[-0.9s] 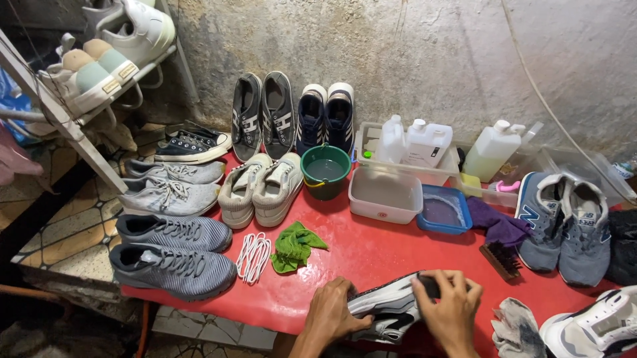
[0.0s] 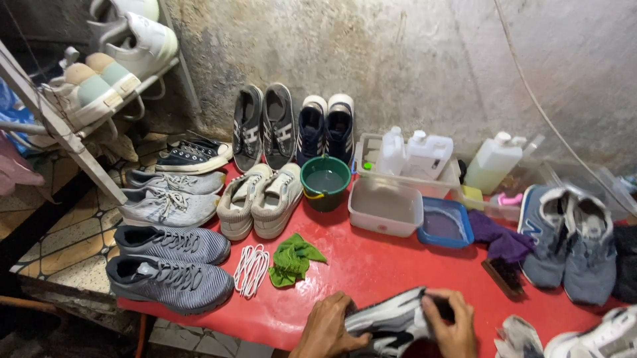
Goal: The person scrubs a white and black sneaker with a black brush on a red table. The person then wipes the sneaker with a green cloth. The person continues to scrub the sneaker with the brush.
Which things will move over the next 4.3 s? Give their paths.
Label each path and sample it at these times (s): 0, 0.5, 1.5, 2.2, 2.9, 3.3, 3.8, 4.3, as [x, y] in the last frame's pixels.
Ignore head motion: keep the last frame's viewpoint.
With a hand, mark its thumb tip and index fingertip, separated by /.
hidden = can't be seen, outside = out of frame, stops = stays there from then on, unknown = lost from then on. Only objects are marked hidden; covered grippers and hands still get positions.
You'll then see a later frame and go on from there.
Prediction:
white and black sneaker: [388, 320] [389, 320] [385, 322] [385, 321] [380, 326] [377, 325] stops
black scrubbing brush: [441, 307] [436, 306] [426, 298] [428, 291] [392, 313] [383, 315] [396, 314] [395, 315]
right hand: [426, 302]/[427, 294] [418, 303]/[426, 294] [411, 298]/[417, 289] [412, 287]/[417, 279] [374, 311]/[375, 298] [363, 310]/[366, 302] [379, 308]/[385, 297] [377, 309]/[384, 297]

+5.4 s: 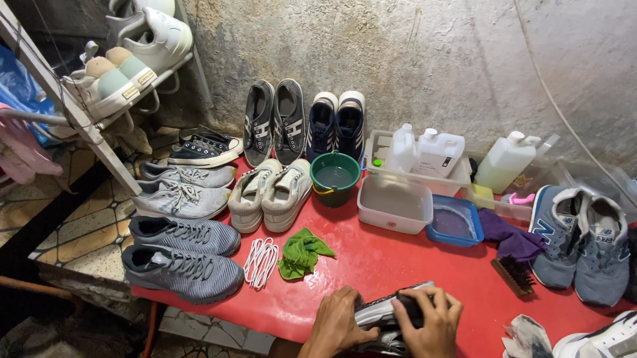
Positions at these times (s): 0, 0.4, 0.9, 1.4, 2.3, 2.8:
white and black sneaker: [388, 320] [388, 319] [389, 316] [397, 316] [405, 314] [403, 312]
black scrubbing brush: [410, 308] [400, 322] [415, 318] [450, 304] [468, 281] [470, 279]
right hand: [394, 302]/[401, 294] [380, 317]/[386, 305] [397, 311]/[403, 301] [433, 295]/[437, 291] [452, 273]/[460, 272] [454, 268]/[464, 263]

